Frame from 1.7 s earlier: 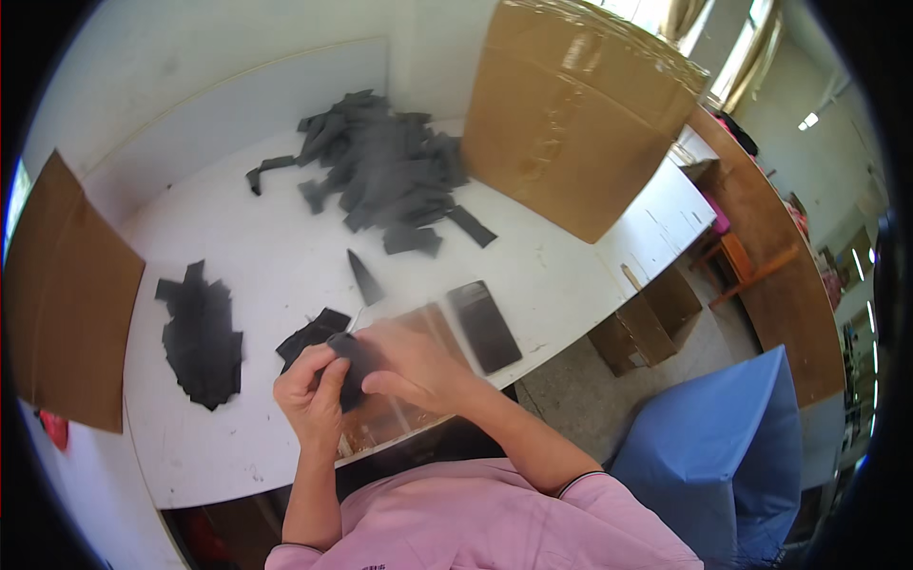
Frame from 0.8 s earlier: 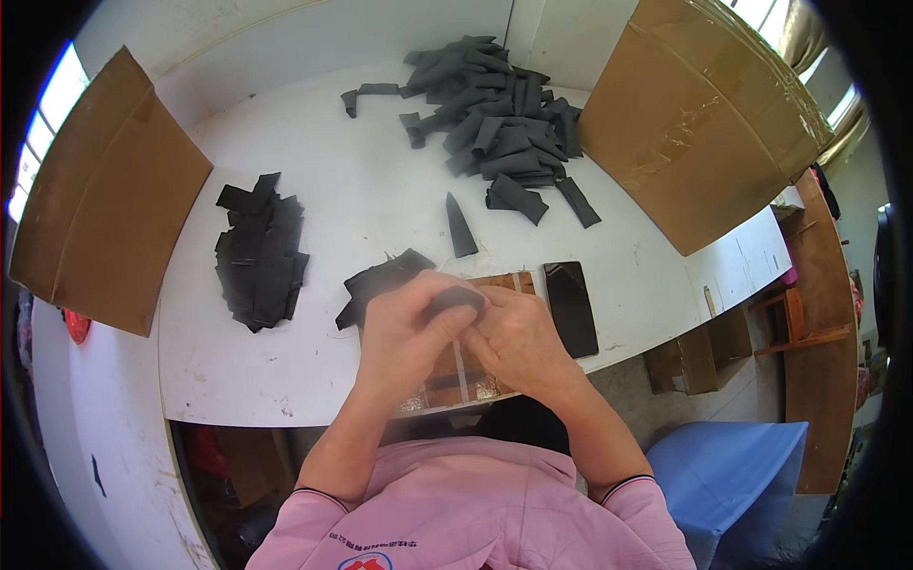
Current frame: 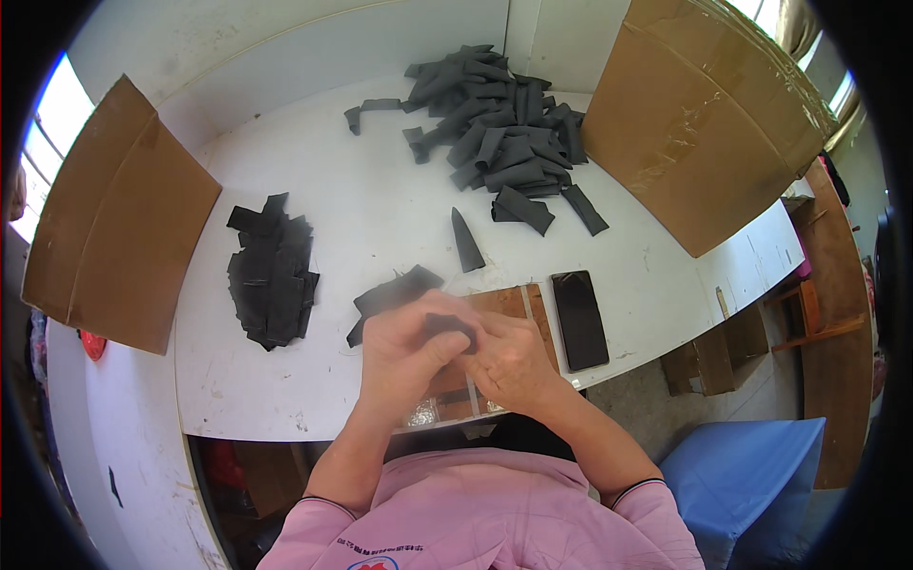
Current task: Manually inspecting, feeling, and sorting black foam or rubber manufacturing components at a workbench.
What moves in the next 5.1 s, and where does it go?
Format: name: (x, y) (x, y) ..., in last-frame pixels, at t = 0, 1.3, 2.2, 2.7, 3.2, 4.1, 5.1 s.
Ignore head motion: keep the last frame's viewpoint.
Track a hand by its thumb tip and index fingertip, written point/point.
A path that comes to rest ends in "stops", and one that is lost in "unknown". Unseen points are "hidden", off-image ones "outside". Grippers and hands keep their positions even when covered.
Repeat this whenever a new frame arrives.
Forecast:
black fabric sleeve: (451, 329) (437, 350) (470, 337) (462, 336) (467, 333) (520, 144) hidden
black fabric sleeve: hidden hidden hidden hidden hidden (391, 314) (478, 408)
left hand: (462, 338)/(467, 323) (432, 332)/(446, 324) (402, 318)/(405, 306) (391, 312)/(395, 306) (399, 313)/(398, 309) (385, 329)/(367, 316) (469, 409)/(457, 409)
right hand: (447, 352)/(455, 340) (447, 359)/(470, 359) (421, 349)/(449, 349) (415, 351)/(443, 352) (414, 351)/(444, 351) (528, 183)/(503, 210) (481, 405)/(474, 405)

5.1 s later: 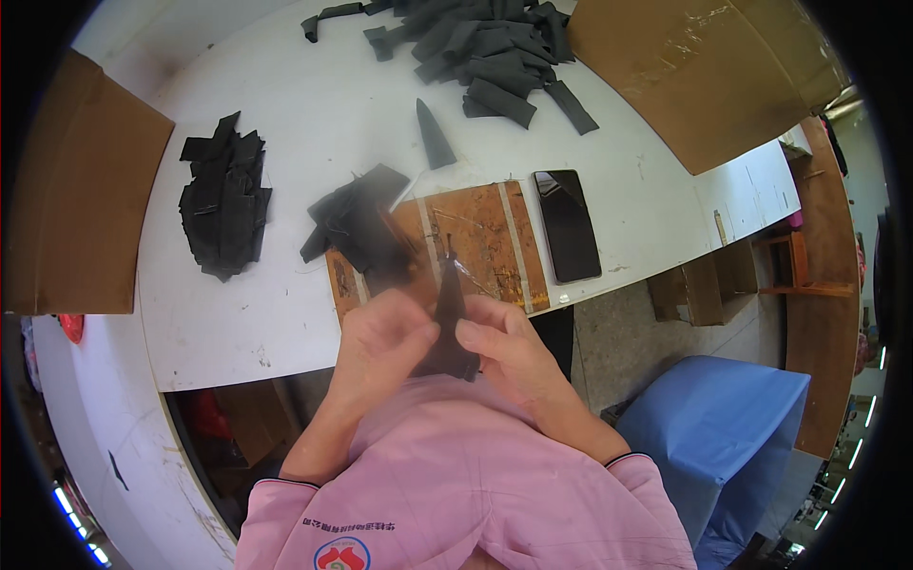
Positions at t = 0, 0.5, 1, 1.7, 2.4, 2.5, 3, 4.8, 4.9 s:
black fabric sleeve: (449, 328) (506, 297) (507, 294) (509, 309) (434, 281) (436, 282) (438, 290) (420, 299) (419, 297)
left hand: (438, 329)/(424, 329) (439, 343)/(437, 308) (453, 350)/(451, 319) (444, 333)/(440, 325) (429, 316)/(425, 312) (427, 316)/(417, 308) (421, 308)/(419, 285) (409, 315)/(404, 257) (408, 306)/(397, 255)
right hand: (452, 324)/(445, 324) (481, 303)/(481, 306) (489, 294)/(484, 296) (470, 321)/(473, 314) (450, 318)/(449, 305) (457, 308)/(454, 298) (451, 309)/(452, 323) (443, 312)/(453, 310) (441, 311)/(453, 307)

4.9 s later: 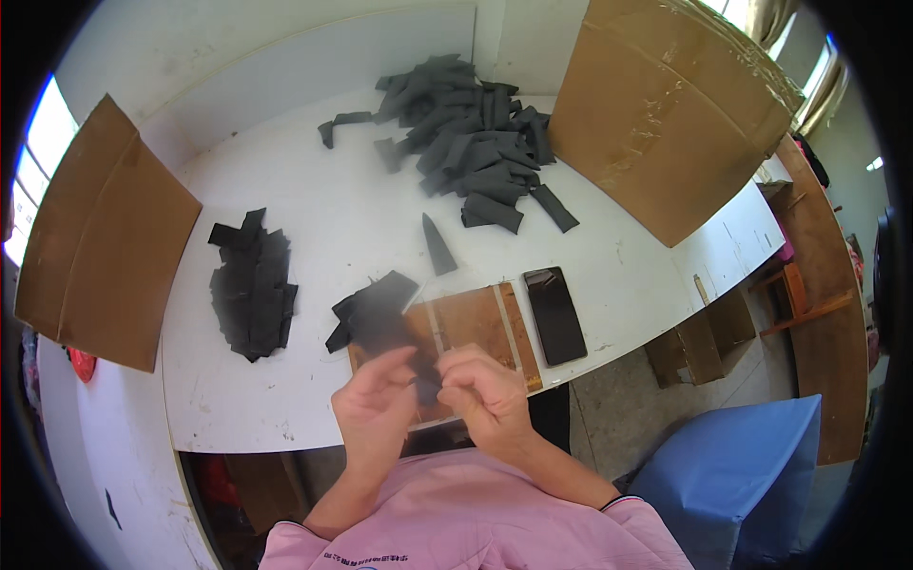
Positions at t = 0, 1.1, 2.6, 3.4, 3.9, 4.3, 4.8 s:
black fabric sleeve: (425, 382) (399, 338) (416, 335) (421, 324) (417, 336) (430, 331) (414, 326)
left hand: (416, 390)/(407, 350) (348, 334)/(383, 284) (402, 332)/(401, 313) (440, 336)/(436, 320) (402, 332)/(413, 317) (438, 333)/(436, 330) (355, 318)/(369, 305)
right hand: (443, 392)/(452, 389) (414, 321)/(422, 330) (426, 323)/(432, 325) (421, 348)/(424, 340) (416, 351)/(429, 345) (422, 353)/(430, 348) (415, 346)/(438, 340)

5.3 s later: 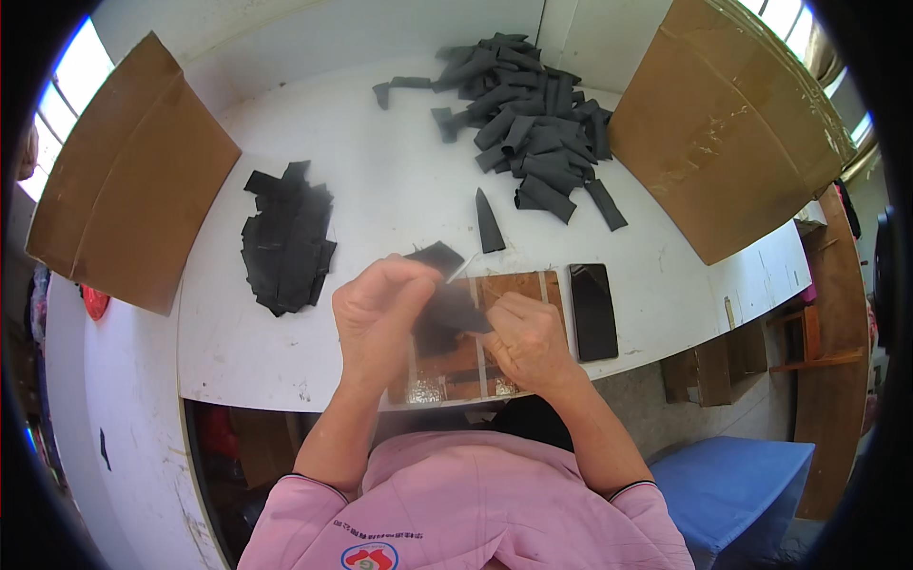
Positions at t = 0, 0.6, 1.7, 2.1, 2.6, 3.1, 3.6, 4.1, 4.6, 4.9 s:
black fabric sleeve: (456, 309) (653, 225) stops
black fabric sleeve: hidden (426, 296) (526, 382) (538, 372) (534, 373) (526, 376) (482, 350) (473, 373) (484, 348) (470, 431)
left hand: (433, 281)/(439, 277) (446, 335)/(443, 316) (488, 410)/(499, 391) (497, 394)/(495, 376) (487, 387)/(488, 383) (476, 390)/(477, 382) (465, 383)/(463, 381) (465, 373)/(455, 363) (462, 367)/(457, 354) (435, 440)/(466, 405)
right hand: (467, 325)/(489, 327) (540, 277)/(509, 300) (514, 385)/(514, 361) (521, 375)/(528, 353) (511, 380)/(509, 375) (493, 386)/(496, 377) (495, 383)/(506, 370) (486, 369)/(487, 357) (487, 362)/(485, 374) (487, 403)/(486, 413)

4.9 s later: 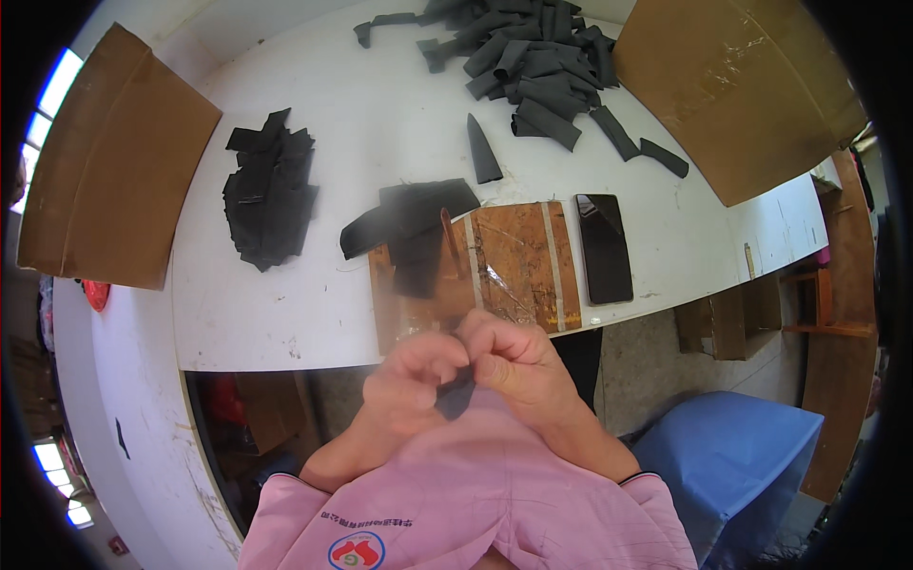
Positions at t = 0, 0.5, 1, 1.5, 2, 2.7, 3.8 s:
black fabric sleeve: (456, 389) (437, 359) (442, 330) (455, 367) (456, 308) (448, 188) (447, 224)
left hand: (416, 400)/(451, 359) (418, 393)/(436, 318) (431, 326)/(424, 318) (440, 383)/(465, 326) (439, 316)/(442, 297) (415, 176)/(437, 155) (448, 223)/(444, 221)
right hand: (475, 356)/(476, 367) (447, 349)/(448, 356) (454, 326)/(467, 323) (469, 338)/(466, 346) (468, 314)/(480, 311) (465, 179)/(473, 210) (466, 207)/(468, 223)

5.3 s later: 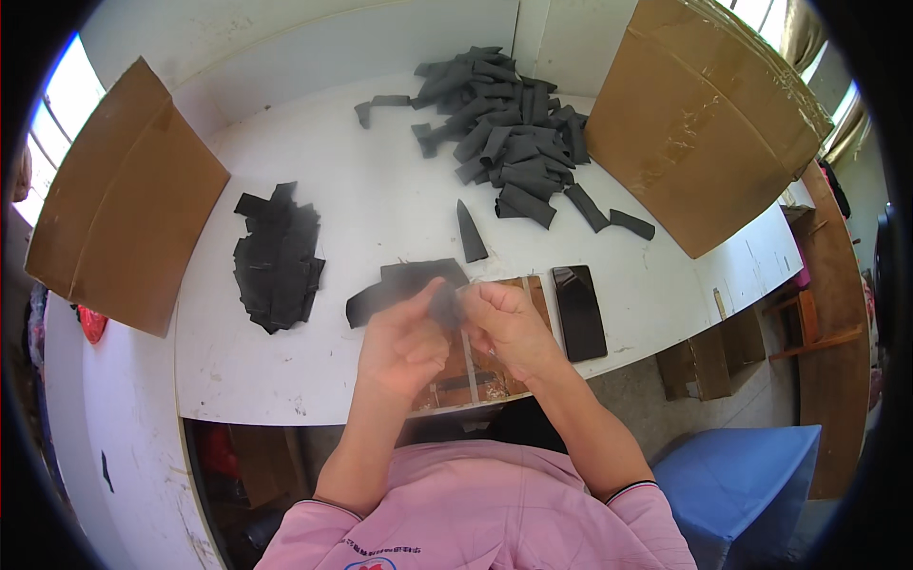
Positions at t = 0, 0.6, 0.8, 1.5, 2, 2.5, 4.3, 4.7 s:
black fabric sleeve: (447, 305) (439, 311) (420, 295) (452, 335) (454, 305) (461, 300) hidden hidden
left hand: (416, 290)/(434, 275) (408, 302)/(422, 279) (397, 294)/(410, 266) (439, 339)/(445, 324) (432, 307)/(434, 298) (481, 319)/(476, 297) (597, 483)/(588, 491) (450, 413)/(433, 427)
right hand: (463, 291)/(463, 312) (452, 292)/(454, 311) (443, 284)/(446, 303) (457, 317)/(456, 332) (456, 332)/(471, 300) (460, 328)/(465, 317) (542, 179)/(518, 213) (482, 343)/(481, 352)

